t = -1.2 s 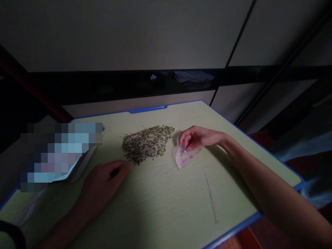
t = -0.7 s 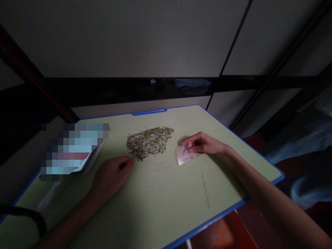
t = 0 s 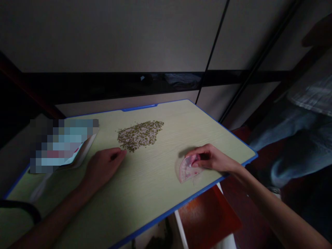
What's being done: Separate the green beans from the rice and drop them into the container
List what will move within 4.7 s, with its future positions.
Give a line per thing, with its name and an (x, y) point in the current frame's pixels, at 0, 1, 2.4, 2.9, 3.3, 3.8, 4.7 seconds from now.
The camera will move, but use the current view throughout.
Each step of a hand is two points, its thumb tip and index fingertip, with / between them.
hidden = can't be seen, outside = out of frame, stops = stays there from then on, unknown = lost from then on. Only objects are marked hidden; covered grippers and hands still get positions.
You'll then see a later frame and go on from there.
clear pink plastic protractor: (188, 169) (197, 180) (196, 177) (198, 180) (199, 180) (200, 180) (173, 115)
small bunch of white rice grains: (193, 178) (202, 190) (196, 207) (196, 207) (196, 207) (196, 207) hidden
right hand: (192, 167)/(184, 161) (199, 177)/(191, 170) (202, 175)/(193, 167) (202, 178)/(194, 171) (202, 178)/(194, 172) (204, 177)/(196, 169) (176, 114)/(176, 110)

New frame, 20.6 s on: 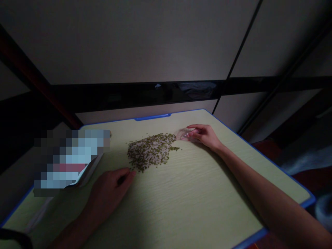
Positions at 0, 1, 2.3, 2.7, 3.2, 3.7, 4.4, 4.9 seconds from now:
clear pink plastic protractor: (184, 135) (183, 139) (180, 140) (180, 140) (181, 140) (181, 139) (179, 140) (178, 141)
right hand: (189, 134)/(186, 129) (186, 140)/(184, 135) (184, 141)/(181, 137) (184, 141)/(181, 137) (186, 140)/(182, 135) (185, 140)/(182, 134) (184, 141)/(180, 136) (184, 142)/(179, 137)

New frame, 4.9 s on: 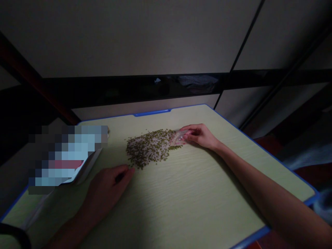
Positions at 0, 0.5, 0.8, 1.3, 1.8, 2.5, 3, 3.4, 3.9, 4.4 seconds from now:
clear pink plastic protractor: (178, 138) (178, 137) (179, 137) (177, 139) (177, 141) (178, 145) (178, 144) (177, 147) (179, 138) (177, 138)
small bunch of green mung beans: (176, 147) (176, 147) (176, 147) (176, 147) (176, 151) (177, 154) stops
right hand: (184, 138)/(179, 133) (184, 138)/(179, 133) (184, 137)/(179, 131) (182, 138)/(177, 133) (182, 140)/(176, 136) (182, 143)/(176, 139) (182, 143)/(175, 138) (181, 145)/(174, 140) (183, 138)/(177, 132) (182, 139)/(177, 133)

